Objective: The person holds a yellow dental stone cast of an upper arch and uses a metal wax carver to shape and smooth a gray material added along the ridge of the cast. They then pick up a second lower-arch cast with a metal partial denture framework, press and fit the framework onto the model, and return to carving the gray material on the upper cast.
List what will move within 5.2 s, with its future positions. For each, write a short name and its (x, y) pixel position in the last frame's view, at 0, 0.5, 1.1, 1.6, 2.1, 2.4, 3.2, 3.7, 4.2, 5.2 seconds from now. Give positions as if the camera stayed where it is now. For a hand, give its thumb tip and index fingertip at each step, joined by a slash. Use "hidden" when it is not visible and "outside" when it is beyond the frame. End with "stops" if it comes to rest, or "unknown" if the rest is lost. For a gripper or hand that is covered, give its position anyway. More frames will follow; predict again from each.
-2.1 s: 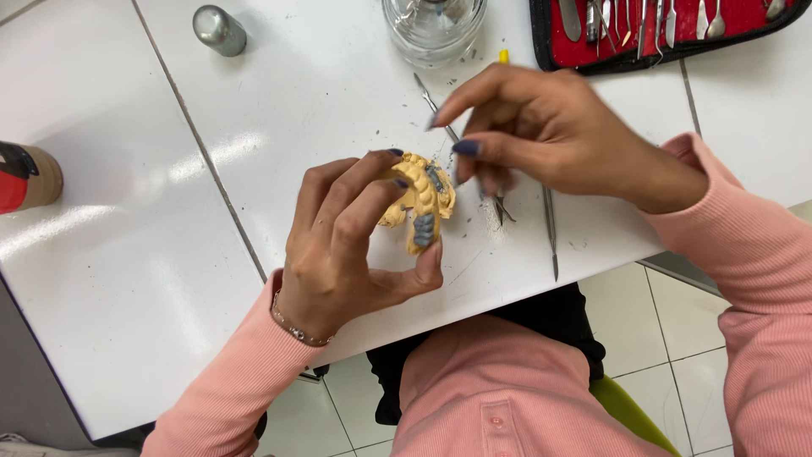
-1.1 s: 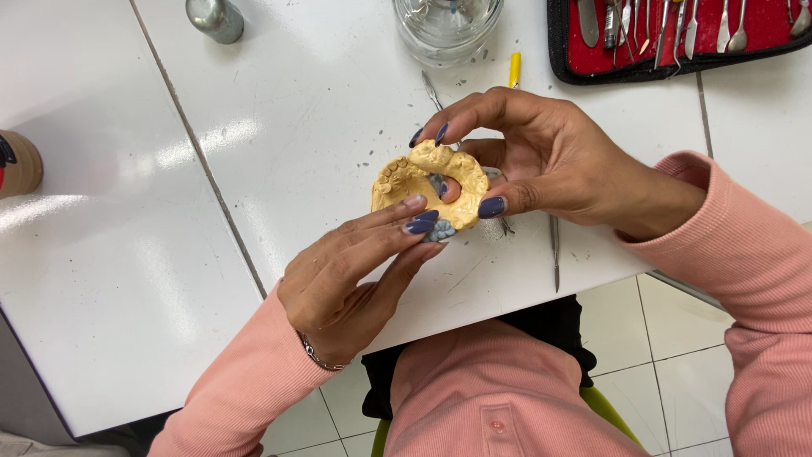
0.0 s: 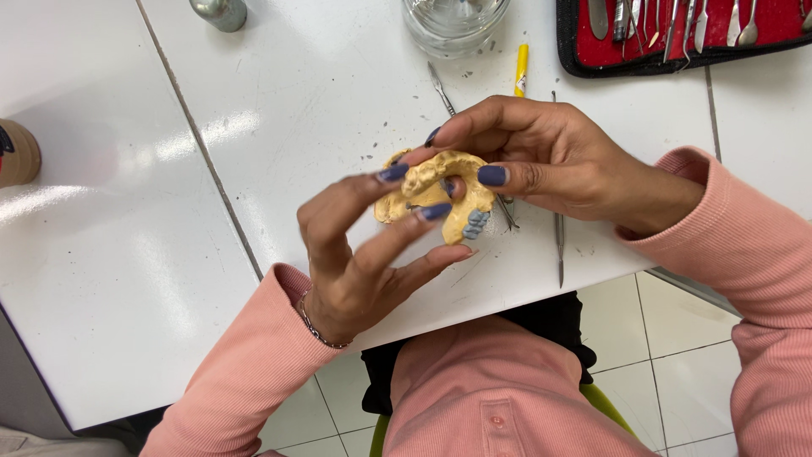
yellow horseshoe-shaped lower dental cast with gray teeth: (457, 190) (470, 213) (474, 214) (472, 215) (470, 216) (470, 217) (467, 215) (462, 211) (462, 212) (455, 210)
left hand: (464, 252)/(422, 215) (470, 268)/(439, 226) (459, 267)/(438, 223) (456, 268)/(415, 218) (456, 263)/(407, 233) (456, 267)/(409, 235) (450, 254)/(406, 233) (442, 247)/(403, 231) (445, 253)/(398, 228) (465, 274)/(435, 242)
right hand: (492, 179)/(442, 142) (491, 179)/(436, 167) (487, 184)/(454, 182) (487, 182)/(462, 184) (492, 177)/(463, 181) (493, 177)/(463, 182) (492, 191)/(464, 183) (487, 181)/(439, 184) (494, 178)/(438, 184) (480, 202)/(446, 185)

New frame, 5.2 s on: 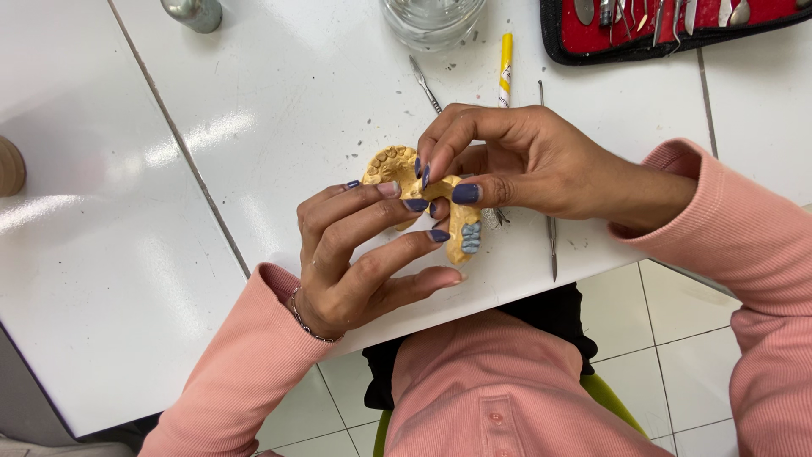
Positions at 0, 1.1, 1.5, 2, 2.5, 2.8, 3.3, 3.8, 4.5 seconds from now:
yellow horseshoe-shaped lower dental cast with gray teeth: (447, 206) (461, 219) (463, 219) (458, 194) (449, 195) (451, 190) (458, 193) (459, 230) (457, 228)
left hand: (460, 269)/(427, 238) (473, 307)/(503, 305) (475, 306)/(507, 294) (458, 261)/(462, 247) (451, 264)/(414, 243) (439, 247)/(427, 219) (441, 251)/(425, 222) (439, 297)/(417, 250) (446, 299)/(422, 248)
right hand: (470, 197)/(437, 181) (473, 184)/(441, 189) (476, 194)/(443, 192) (482, 170)/(447, 158) (486, 189)/(469, 158) (500, 195)/(492, 160) (493, 219)/(437, 148) (500, 246)/(459, 208) (497, 236)/(456, 207)

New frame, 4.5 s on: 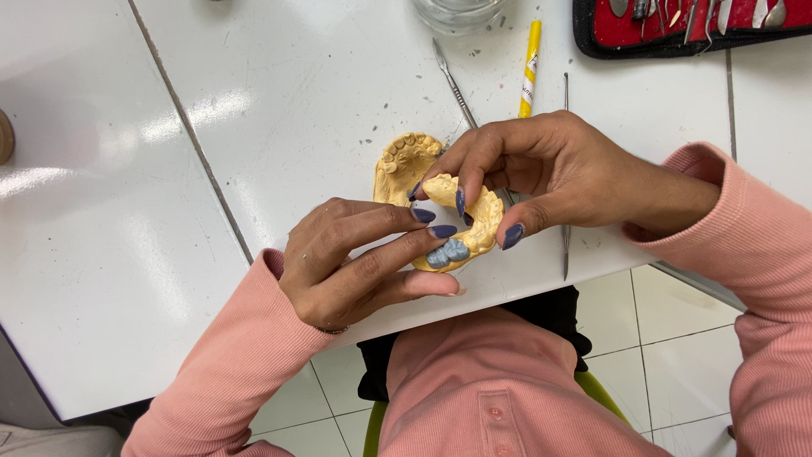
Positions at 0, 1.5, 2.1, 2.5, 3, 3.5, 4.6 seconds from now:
yellow horseshoe-shaped lower dental cast with gray teeth: (466, 222) (463, 227) (463, 205) (470, 205) (470, 204) (465, 198) (455, 186)
left hand: (450, 293)/(430, 241) (453, 269)/(434, 264) (454, 249)/(426, 225) (458, 254)/(449, 226) (467, 259)/(448, 234) (459, 268)/(445, 229) (452, 256)/(424, 223)
right hand: (507, 232)/(465, 200) (519, 228)/(468, 205) (503, 238)/(486, 191) (505, 242)/(498, 194) (507, 238)/(491, 195) (505, 225)/(481, 172) (506, 205)/(465, 133)

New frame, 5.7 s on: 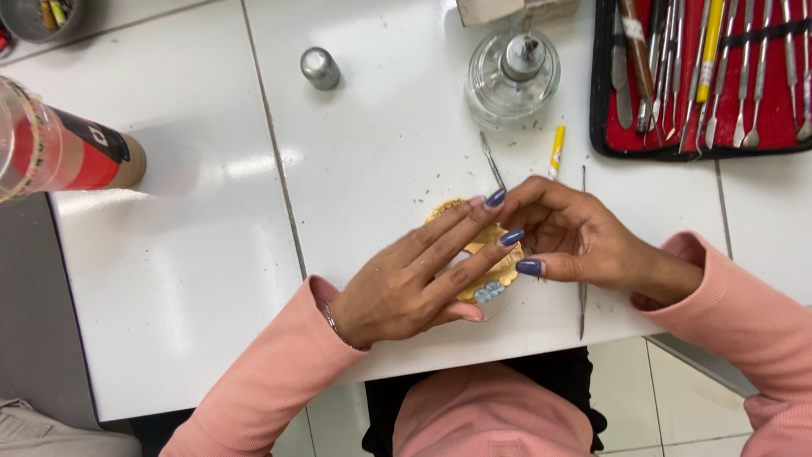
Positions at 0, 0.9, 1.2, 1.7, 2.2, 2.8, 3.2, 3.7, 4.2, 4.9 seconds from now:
yellow horseshoe-shaped lower dental cast with gray teeth: (492, 258) (490, 258) (489, 249) (488, 253) (484, 249) (480, 230) (476, 236) (479, 226) (487, 229) (476, 247)
left hand: (488, 319)/(506, 244) (488, 297)/(527, 295) (472, 293)/(505, 288) (480, 307)/(503, 314) (467, 298)/(456, 305) (470, 276)/(464, 252) (476, 289)/(463, 264) (468, 273)/(472, 253) (484, 281)/(474, 228) (487, 297)/(465, 227)
right hand: (533, 264)/(501, 213) (541, 261)/(512, 254) (542, 263)/(516, 252) (540, 270)/(515, 255) (540, 263)/(514, 254) (525, 265)/(509, 249) (526, 264)/(511, 247) (529, 261)/(515, 236) (532, 250)/(513, 188) (529, 256)/(499, 213)

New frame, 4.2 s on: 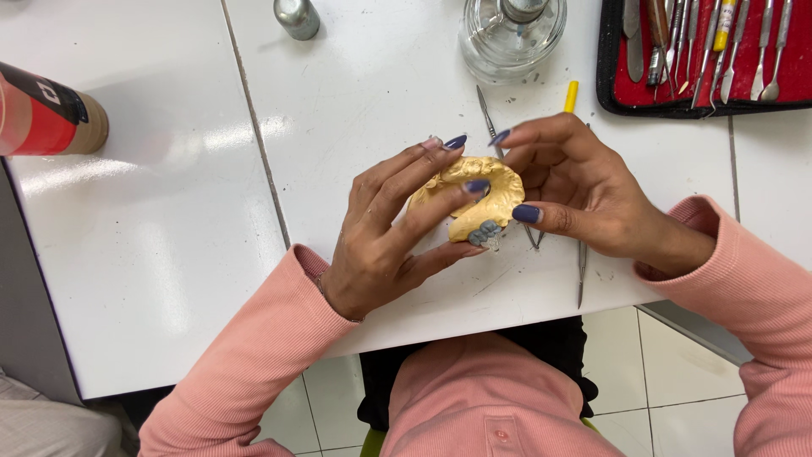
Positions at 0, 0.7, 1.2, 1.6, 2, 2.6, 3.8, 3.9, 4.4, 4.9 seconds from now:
yellow horseshoe-shaped lower dental cast with gray teeth: (482, 197) (470, 216) (448, 225) (444, 217) (449, 224) (448, 224) (445, 231) (444, 230) (444, 219) (446, 222)
left hand: (479, 251)/(469, 195) (482, 267)/(460, 195) (473, 264)/(445, 178) (472, 258)/(443, 163) (465, 258)/(438, 171) (469, 258)/(443, 175) (473, 260)/(454, 197) (472, 260)/(453, 199) (477, 259)/(446, 179) (480, 254)/(449, 170)
right hand: (529, 218)/(510, 153) (526, 224)/(495, 180) (510, 244)/(478, 193) (504, 247)/(479, 188) (509, 251)/(489, 191) (510, 251)/(489, 192) (501, 262)/(479, 210) (499, 260)/(477, 209) (506, 232)/(482, 179) (514, 224)/(475, 182)

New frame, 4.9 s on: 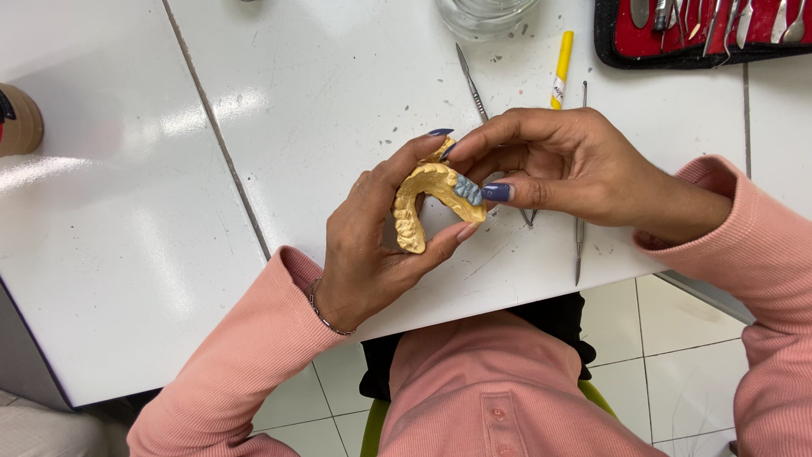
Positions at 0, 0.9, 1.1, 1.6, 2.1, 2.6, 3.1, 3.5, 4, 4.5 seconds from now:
yellow horseshoe-shaped lower dental cast with gray teeth: (434, 198) (442, 210) (441, 208) (433, 205) (431, 208) (429, 198) (409, 152) (370, 122) (353, 95) (350, 99)
left hand: (471, 230)/(433, 142) (475, 236)/(451, 158) (473, 236)/(449, 155) (451, 230)/(429, 145) (454, 237)/(432, 147) (471, 236)/(400, 135) (433, 189)/(408, 110) (361, 122)/(355, 74) (344, 102)/(330, 54) (395, 137)/(348, 61)
right hand: (506, 196)/(462, 152) (497, 197)/(468, 158) (497, 200)/(467, 160) (499, 219)/(460, 165) (492, 223)/(460, 177) (496, 209)/(460, 159) (495, 185)/(456, 137) (496, 171)/(462, 133) (503, 155)/(473, 139) (506, 148)/(478, 137)

